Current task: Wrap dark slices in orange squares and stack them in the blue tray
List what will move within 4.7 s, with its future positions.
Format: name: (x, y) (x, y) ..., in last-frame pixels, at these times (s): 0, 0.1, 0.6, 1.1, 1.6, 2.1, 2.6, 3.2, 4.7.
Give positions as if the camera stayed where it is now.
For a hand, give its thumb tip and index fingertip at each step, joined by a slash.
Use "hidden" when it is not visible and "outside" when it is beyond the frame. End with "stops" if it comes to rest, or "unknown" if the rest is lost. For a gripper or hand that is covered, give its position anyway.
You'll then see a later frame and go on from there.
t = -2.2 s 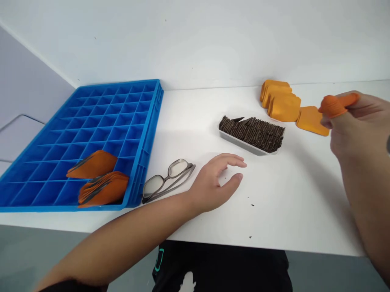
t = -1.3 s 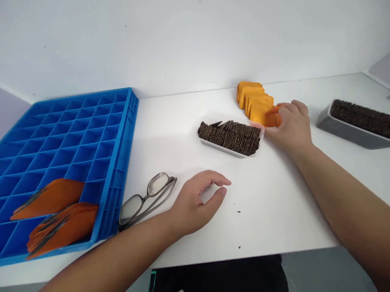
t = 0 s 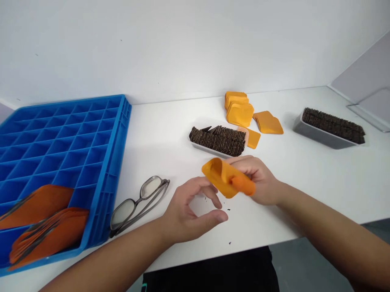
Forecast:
orange square pouch: (221, 176) (215, 190) (211, 180) (205, 173) (209, 181) (205, 169) (206, 181) (203, 187) (205, 198)
left hand: (227, 215)/(222, 192) (222, 203)/(217, 203) (213, 186)/(207, 202) (193, 179)/(194, 183) (205, 178)/(204, 180) (196, 175)/(194, 172) (223, 200)/(200, 163) (214, 191)/(207, 169) (216, 211)/(221, 191)
right hand: (229, 193)/(235, 197) (220, 200)/(229, 201) (224, 171)/(224, 167) (216, 179)/(225, 177) (215, 180)/(214, 159) (225, 166)/(228, 167) (213, 180)/(223, 183) (212, 185)/(218, 187) (218, 223)/(228, 204)

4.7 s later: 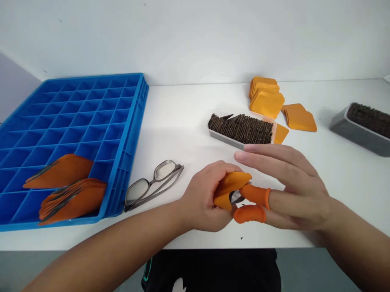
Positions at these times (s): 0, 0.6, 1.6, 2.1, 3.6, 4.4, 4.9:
orange square pouch: (229, 188) (223, 190) (219, 179) (222, 181) (226, 188) (232, 190) (223, 175)
dark slice: hidden hidden hidden hidden hidden (225, 114) (279, 109)
left hand: (233, 203)/(242, 183) (231, 188)/(232, 185) (226, 184)/(219, 181) (226, 187)/(216, 172) (252, 205)/(230, 187) (255, 210)/(230, 190) (252, 199)/(228, 179)
right hand: (237, 216)/(251, 198) (225, 234)/(227, 196) (231, 211)/(251, 202) (228, 196)/(250, 192) (264, 206)/(245, 194) (231, 111)/(229, 114) (292, 101)/(276, 96)

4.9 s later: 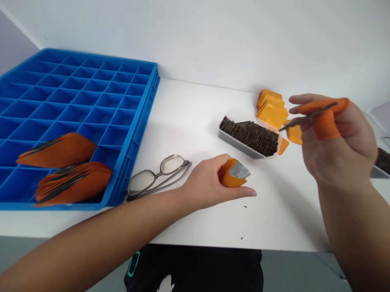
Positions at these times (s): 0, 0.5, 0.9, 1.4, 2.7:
orange square pouch: (234, 174) (238, 178) (240, 188) (240, 182) (238, 177)
dark slice: (303, 118) (266, 180) (267, 185) (265, 183) (246, 176)
left hand: (262, 199)/(237, 178) (263, 210)/(245, 175) (264, 216)/(247, 181) (265, 213)/(246, 177) (261, 208)/(240, 171)
right hand: (317, 112)/(303, 105) (276, 175)/(260, 174) (275, 179)/(269, 176) (268, 178)/(279, 185) (269, 174)/(259, 165)

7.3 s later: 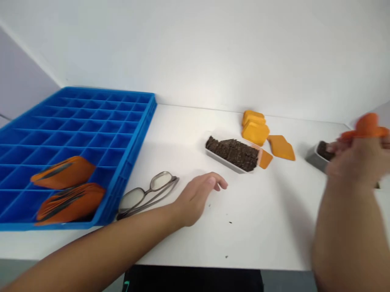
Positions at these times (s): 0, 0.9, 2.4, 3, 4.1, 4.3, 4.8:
orange square pouch: (282, 146) (278, 138) (227, 164) (259, 150) (241, 159) (240, 162) (248, 167)
small stack of orange pouches: (283, 150) (279, 142) (222, 184) (213, 166) (185, 134) (188, 131) (178, 139)
left hand: (216, 174)/(227, 187) (212, 178)/(222, 201) (232, 195)/(226, 195) (217, 180)/(209, 196) (181, 146)/(175, 154) (174, 140)/(175, 140) (244, 194)/(238, 196)
right hand: (366, 111)/(340, 132) (280, 147)/(279, 139) (248, 157)/(246, 142) (287, 147)/(293, 133) (259, 158)/(277, 137) (256, 159)/(269, 144) (270, 163)/(276, 166)

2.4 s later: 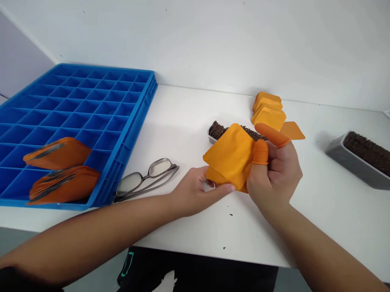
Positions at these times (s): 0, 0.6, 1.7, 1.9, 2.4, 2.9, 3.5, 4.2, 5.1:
orange square pouch: (230, 154) (274, 138) (249, 149) (247, 152) (256, 159) (234, 157) (221, 175) (231, 176) (231, 182)
small stack of orange pouches: (223, 176) (215, 155) (185, 118) (189, 115) (176, 124) stops
left hand: (233, 188)/(227, 187) (218, 171)/(208, 187) (179, 131)/(172, 140) (172, 124)/(174, 125) (248, 191)/(241, 191) (225, 148)/(215, 152) (232, 168)/(203, 180) (287, 242)/(244, 155) (239, 191)/(238, 163)
right hand: (257, 147)/(256, 129) (312, 135)/(326, 116) (270, 148)/(299, 123) (266, 150)/(287, 131) (285, 155)/(293, 160) (226, 167)/(245, 150) (231, 179)/(241, 179) (234, 178)/(249, 186) (229, 176)/(254, 189)

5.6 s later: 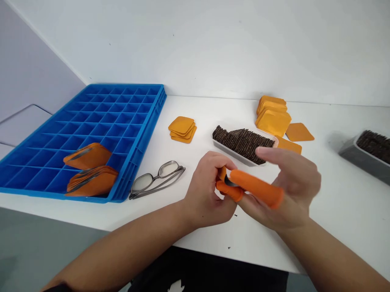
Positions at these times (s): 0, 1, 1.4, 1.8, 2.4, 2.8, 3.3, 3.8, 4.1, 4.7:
orange square pouch: (225, 179) (234, 190) (238, 192) (234, 188) (222, 175) (217, 172) (225, 177) (243, 211) (247, 216) (239, 206)
left hand: (233, 188)/(234, 172) (254, 235)/(240, 173) (258, 232)/(245, 176) (249, 228)/(245, 172) (229, 182)/(238, 166) (247, 185)/(231, 170) (251, 188)/(236, 172) (265, 223)/(257, 205) (268, 232)/(260, 213) (269, 221)/(254, 198)
right hand: (233, 174)/(239, 178) (237, 205)/(240, 175) (237, 196)/(258, 194) (223, 225)/(249, 196) (214, 217)/(222, 186) (224, 192)/(231, 177) (275, 137)/(264, 134) (247, 118)/(244, 131) (250, 130)/(247, 134) (261, 130)/(254, 126)

